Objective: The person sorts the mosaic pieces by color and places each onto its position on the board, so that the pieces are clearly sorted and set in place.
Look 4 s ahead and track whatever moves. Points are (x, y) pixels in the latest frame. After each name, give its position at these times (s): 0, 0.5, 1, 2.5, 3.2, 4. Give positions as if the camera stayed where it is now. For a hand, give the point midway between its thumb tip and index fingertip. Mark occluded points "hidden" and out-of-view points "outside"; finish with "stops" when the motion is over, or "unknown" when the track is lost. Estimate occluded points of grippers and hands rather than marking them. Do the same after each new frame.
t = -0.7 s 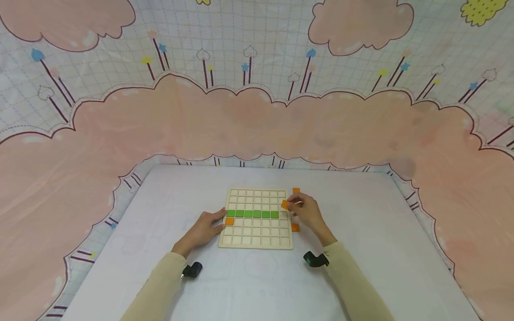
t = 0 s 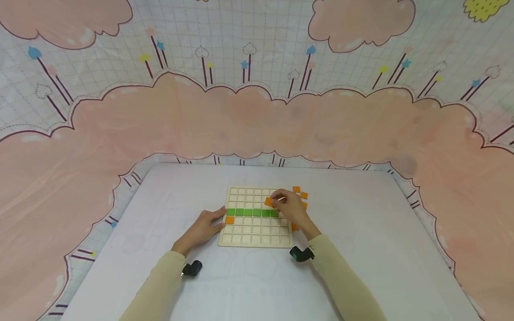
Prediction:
orange square tile: (269, 202) (257, 206) (245, 212) (238, 220) stops
right hand: (265, 200) (254, 204) (242, 211) (235, 219) (236, 212) (251, 210)

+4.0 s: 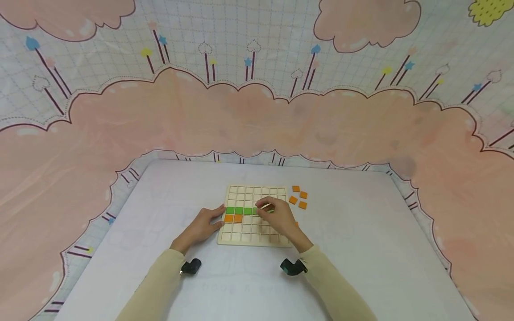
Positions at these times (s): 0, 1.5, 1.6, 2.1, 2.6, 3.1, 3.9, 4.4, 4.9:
orange square tile: (294, 225) (294, 225) (294, 225) (294, 225) (295, 226) (296, 225) (295, 216) (285, 214) (273, 214)
right hand: (251, 208) (293, 218) (294, 218) (291, 221) (291, 226) (294, 224) (292, 215) (281, 212) (268, 212)

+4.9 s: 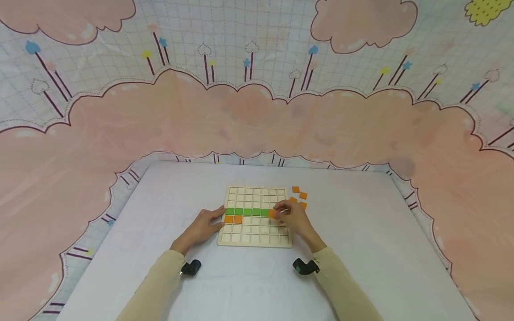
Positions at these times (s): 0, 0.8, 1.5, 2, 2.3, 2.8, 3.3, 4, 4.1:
orange square tile: (272, 214) (253, 216) (248, 218) stops
right hand: (268, 212) (250, 214) (245, 216) (244, 216) (243, 216) (244, 215) (246, 208) (257, 203) (260, 202)

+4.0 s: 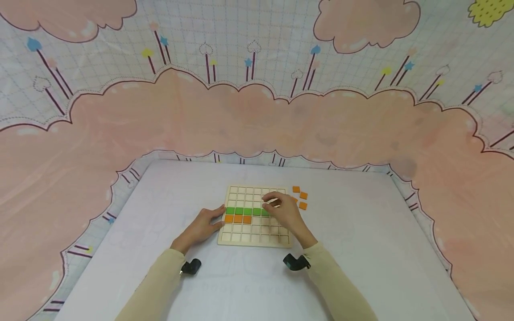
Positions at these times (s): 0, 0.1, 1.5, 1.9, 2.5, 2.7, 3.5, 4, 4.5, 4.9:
orange square tile: (303, 206) (303, 206) (303, 206) (303, 206) (303, 206) (303, 206) (304, 205) (300, 208) (291, 204) (279, 207)
right hand: (257, 203) (260, 203) (296, 201) (301, 201) (302, 203) (301, 204) (302, 205) (297, 207) (288, 204) (276, 207)

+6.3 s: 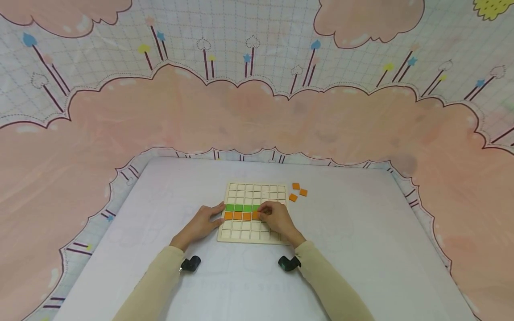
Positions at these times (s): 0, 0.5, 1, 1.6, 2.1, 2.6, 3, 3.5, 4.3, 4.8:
right hand: (252, 214) (252, 215) (254, 211) (262, 203) (273, 199) (288, 198) (296, 197) (299, 197) stops

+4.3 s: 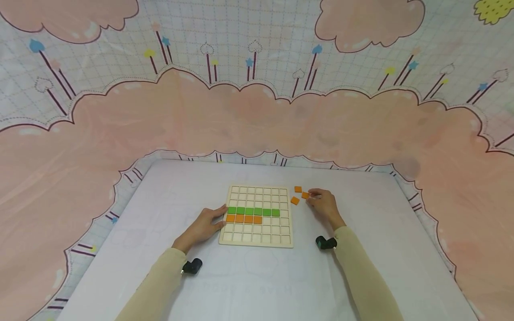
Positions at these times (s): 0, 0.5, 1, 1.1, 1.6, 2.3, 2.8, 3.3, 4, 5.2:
orange square tile: (305, 195) (306, 195) (306, 197) (305, 198) (302, 194) (291, 203) (282, 207) (275, 213) (268, 219) (267, 220)
right hand: (303, 196) (302, 197) (304, 198) (303, 198) (298, 194) (288, 202) (279, 207) (272, 212) (264, 217) (272, 202)

